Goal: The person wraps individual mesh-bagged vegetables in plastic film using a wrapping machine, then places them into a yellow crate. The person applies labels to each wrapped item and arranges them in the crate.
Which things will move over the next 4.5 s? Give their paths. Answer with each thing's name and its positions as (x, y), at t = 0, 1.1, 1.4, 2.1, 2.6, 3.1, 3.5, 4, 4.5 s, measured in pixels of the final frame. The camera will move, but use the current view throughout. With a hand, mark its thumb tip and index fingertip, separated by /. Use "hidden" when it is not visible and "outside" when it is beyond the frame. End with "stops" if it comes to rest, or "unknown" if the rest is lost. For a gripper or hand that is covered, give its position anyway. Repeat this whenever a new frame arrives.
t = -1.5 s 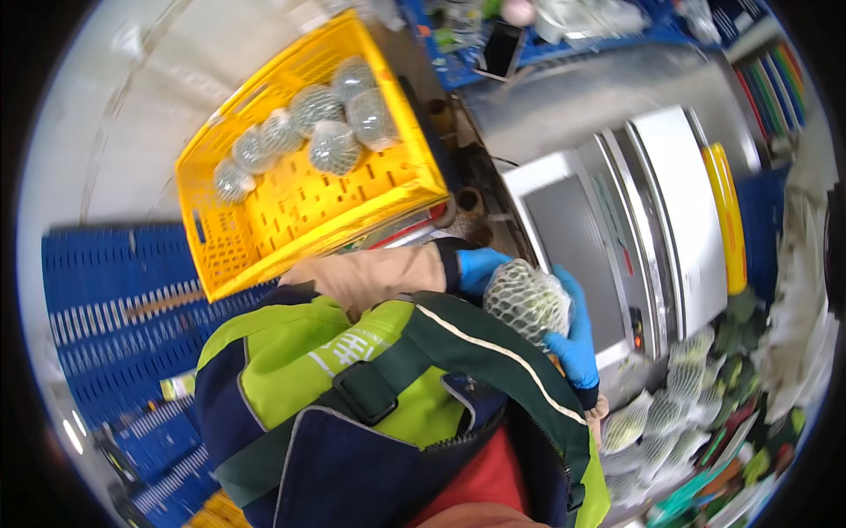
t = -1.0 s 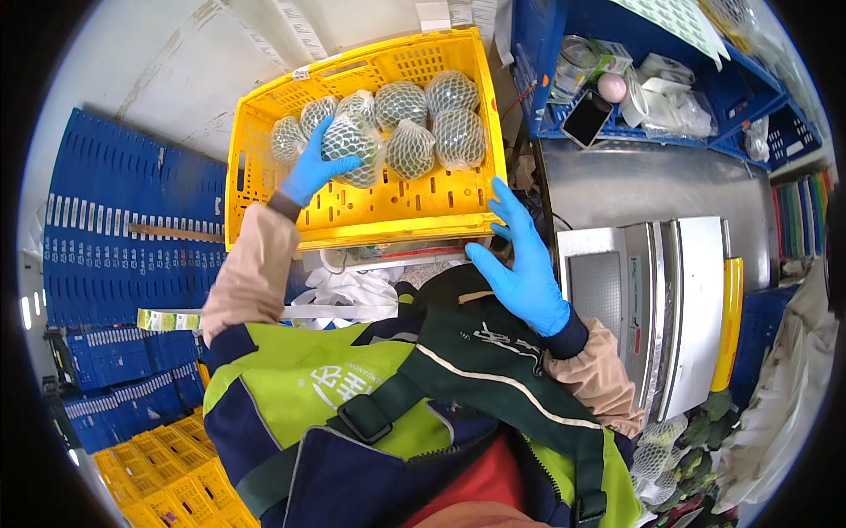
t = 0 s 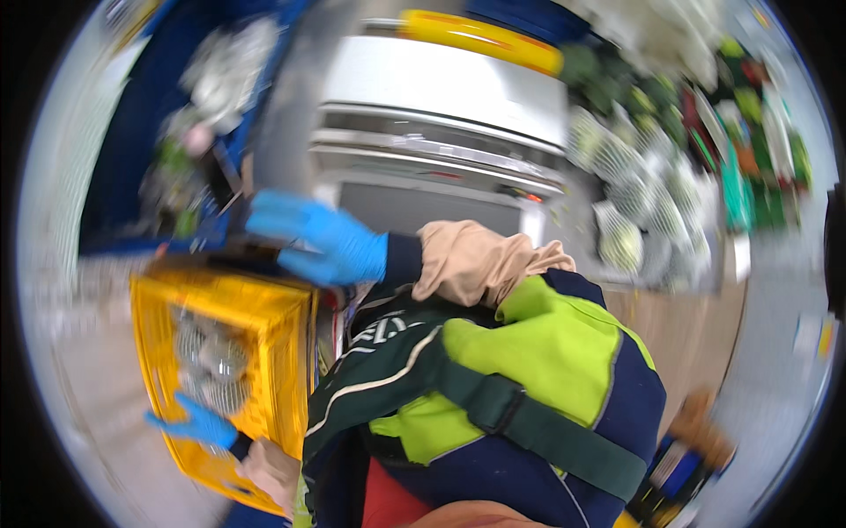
broccoli in white foam net: (619, 242) (469, 89) (464, 101) (464, 101) (468, 102) (451, 212) (445, 213) (434, 298) (424, 321)
left hand: (173, 391)/(147, 413) (431, 103)/(449, 62) (385, 139)/(363, 148) (376, 6)/(408, 14) (441, 105)/(452, 79) (409, 206)/(410, 226) (368, 187)/(391, 199) (327, 269)/(344, 283) (406, 315)/(406, 314)
right hand: (288, 259)/(256, 223) (466, 102)/(490, 69) (530, 161)/(543, 179) (569, 55)/(553, 45) (485, 122)/(496, 91) (488, 237)/(476, 203) (519, 221)/(499, 225) (548, 293)/(535, 305) (421, 316)/(419, 311)

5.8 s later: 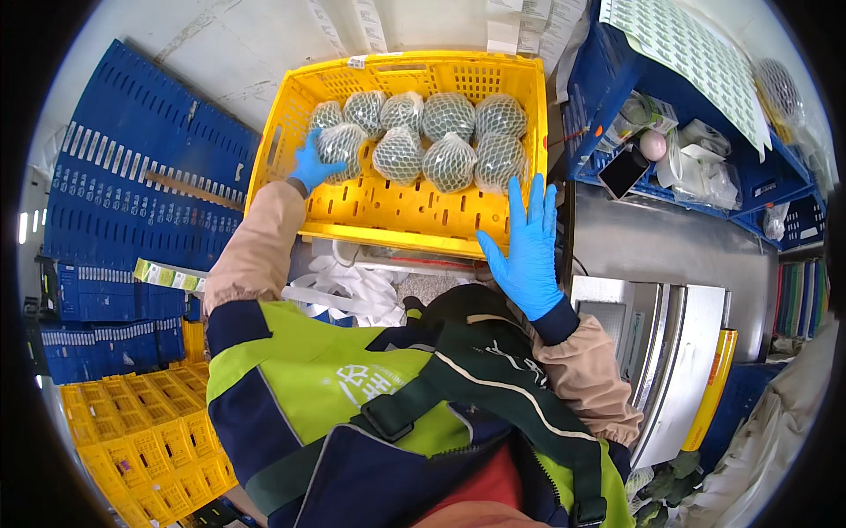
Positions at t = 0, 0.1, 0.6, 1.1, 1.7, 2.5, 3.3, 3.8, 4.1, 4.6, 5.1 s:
broccoli in white foam net: (341, 149) (361, 155) hidden hidden hidden hidden hidden hidden hidden hidden (370, 152)
broccoli in white foam net: outside outside outside outside outside (689, 416) (689, 416) (670, 396) (647, 405) (592, 385) (580, 401)
left hand: (347, 163)/(322, 125) (360, 170)/(335, 135) (426, 103)/(411, 65) (635, 233)/(653, 198) (669, 345)/(693, 332) (672, 350)/(687, 349) (730, 359)/(710, 374) (677, 384)/(701, 389) (655, 384)/(653, 389) (612, 349)/(591, 353) (601, 302)/(585, 322)
right hand: (484, 237)/(519, 183) (483, 233)/(512, 185) (573, 268)/(631, 248) outside outside (651, 440)/(663, 441) (650, 504)/(644, 502) (662, 423)/(693, 426) (637, 445)/(646, 431) (594, 436)/(584, 416) (578, 484)/(570, 473)

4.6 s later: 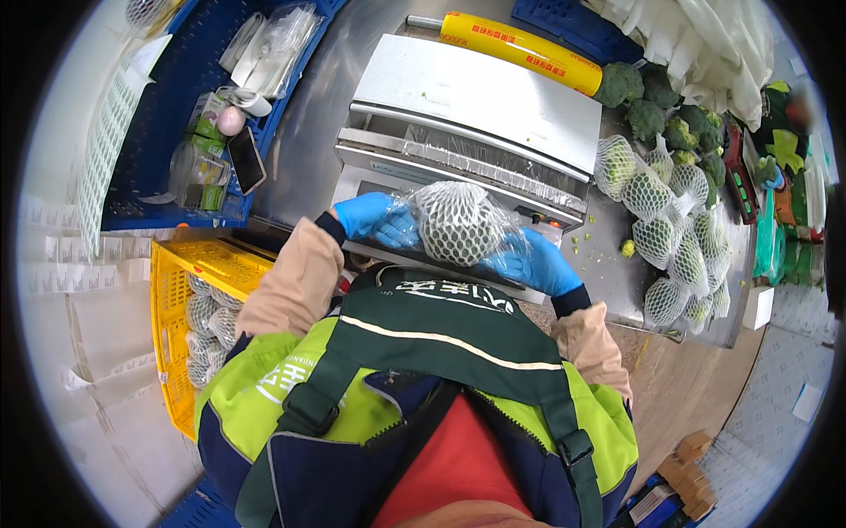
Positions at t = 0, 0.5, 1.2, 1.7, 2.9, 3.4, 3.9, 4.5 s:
broccoli in white foam net: (457, 222) (456, 253) (427, 314) (422, 291) (230, 406) (225, 414) (216, 426) (216, 426)
broccoli in white foam net: (646, 193) (646, 193) (646, 193) (646, 193) (646, 193) (646, 193) (642, 192) (537, 88)
left hand: (411, 200)/(417, 221) (340, 222)/(364, 238) (447, 306)/(444, 311) (387, 271)/(411, 269) (241, 404)/(229, 408) (188, 317)/(159, 309) (415, 178)/(399, 136) (503, 117)/(521, 67)
right hand: (520, 230)/(495, 234) (581, 259)/(561, 266) (437, 309)/(436, 296) (431, 272)/(412, 273) (268, 369)/(243, 362) (598, 141)/(622, 133) (651, 190)/(642, 177) (587, 98)/(582, 91)

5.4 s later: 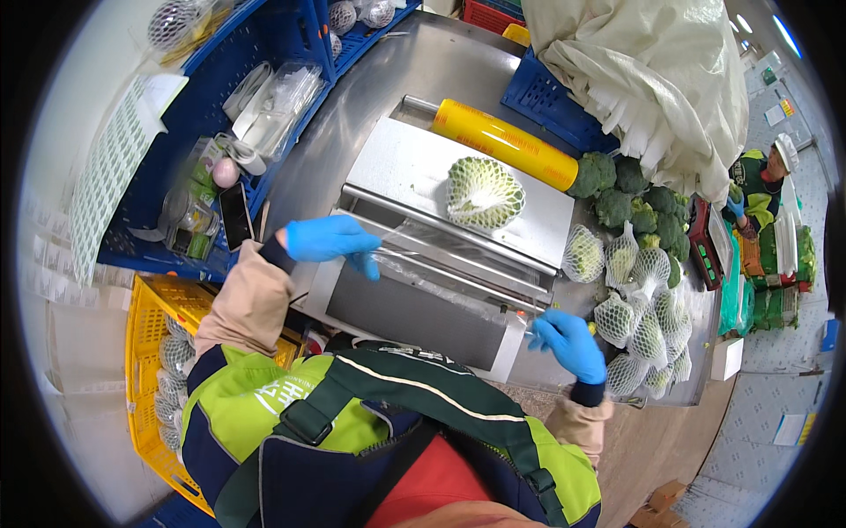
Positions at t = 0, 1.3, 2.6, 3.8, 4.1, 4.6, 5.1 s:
broccoli in white foam net: (484, 193) (438, 307) (416, 386) (215, 364) (225, 360) hidden hidden
broccoli in white foam net: (583, 253) (583, 253) (583, 253) (583, 253) (583, 253) (578, 249) (562, 219)
left hand: (376, 236)/(374, 263) (408, 296)/(400, 311) (407, 370)/(407, 378) (227, 384)/(187, 352) (258, 357)/(232, 339) (173, 321)/(144, 306) (433, 254)/(436, 202)
right hand: (540, 323)/(539, 331) (476, 323)/(463, 303) (433, 377)/(423, 371) (258, 388)/(225, 338) (340, 329)/(333, 299) (586, 258)/(575, 260) (581, 237)/(583, 216)

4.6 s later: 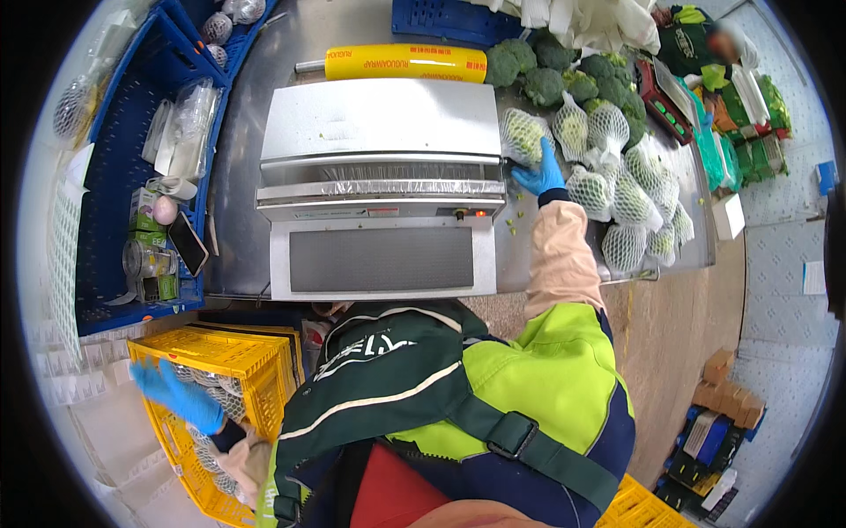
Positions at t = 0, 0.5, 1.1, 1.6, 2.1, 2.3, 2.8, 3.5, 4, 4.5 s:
broccoli in white foam net: (524, 137) (477, 105) (395, 122) (395, 122) (405, 115) (399, 115) (394, 248) (400, 285) (428, 338) (420, 349)
left hand: (160, 361)/(136, 361) (349, 186)/(329, 136) (334, 182)/(315, 196) (240, 141)/(272, 167) (381, 125)/(390, 84) (381, 132)/(386, 112) (368, 242)/(372, 262) (286, 276)/(301, 292) (402, 318)/(405, 324) (416, 312)/(423, 315)
right hand: (536, 143)/(528, 151) (508, 116)/(505, 96) (468, 178)/(495, 185) (510, 199)/(504, 216) (434, 129)/(434, 87) (432, 144)/(434, 102) (441, 241)/(431, 246) (513, 246)/(497, 263) (440, 325)/(435, 320) (407, 316)/(388, 310)

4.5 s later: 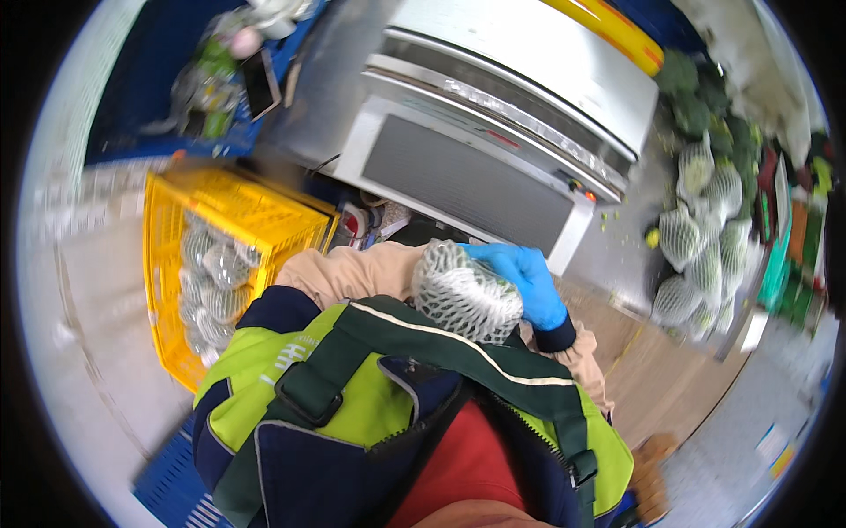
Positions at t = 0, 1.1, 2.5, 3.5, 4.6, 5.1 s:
broccoli in white foam net: (465, 293) (278, 263) hidden hidden hidden hidden
broccoli in white foam net: (678, 236) hidden (632, 95) (575, 66) (562, 61) (504, 176)
left hand: (470, 249)/(474, 255) (298, 276)/(253, 270) (569, 113)/(584, 80) (465, 76)/(439, 80) (535, 51)/(541, 23) (468, 165)/(465, 172)
right hand: (488, 265)/(469, 247) (303, 224)/(276, 199) (636, 146)/(686, 137) (601, 160)/(615, 176) (591, 96)/(611, 60) (544, 203)/(534, 174)

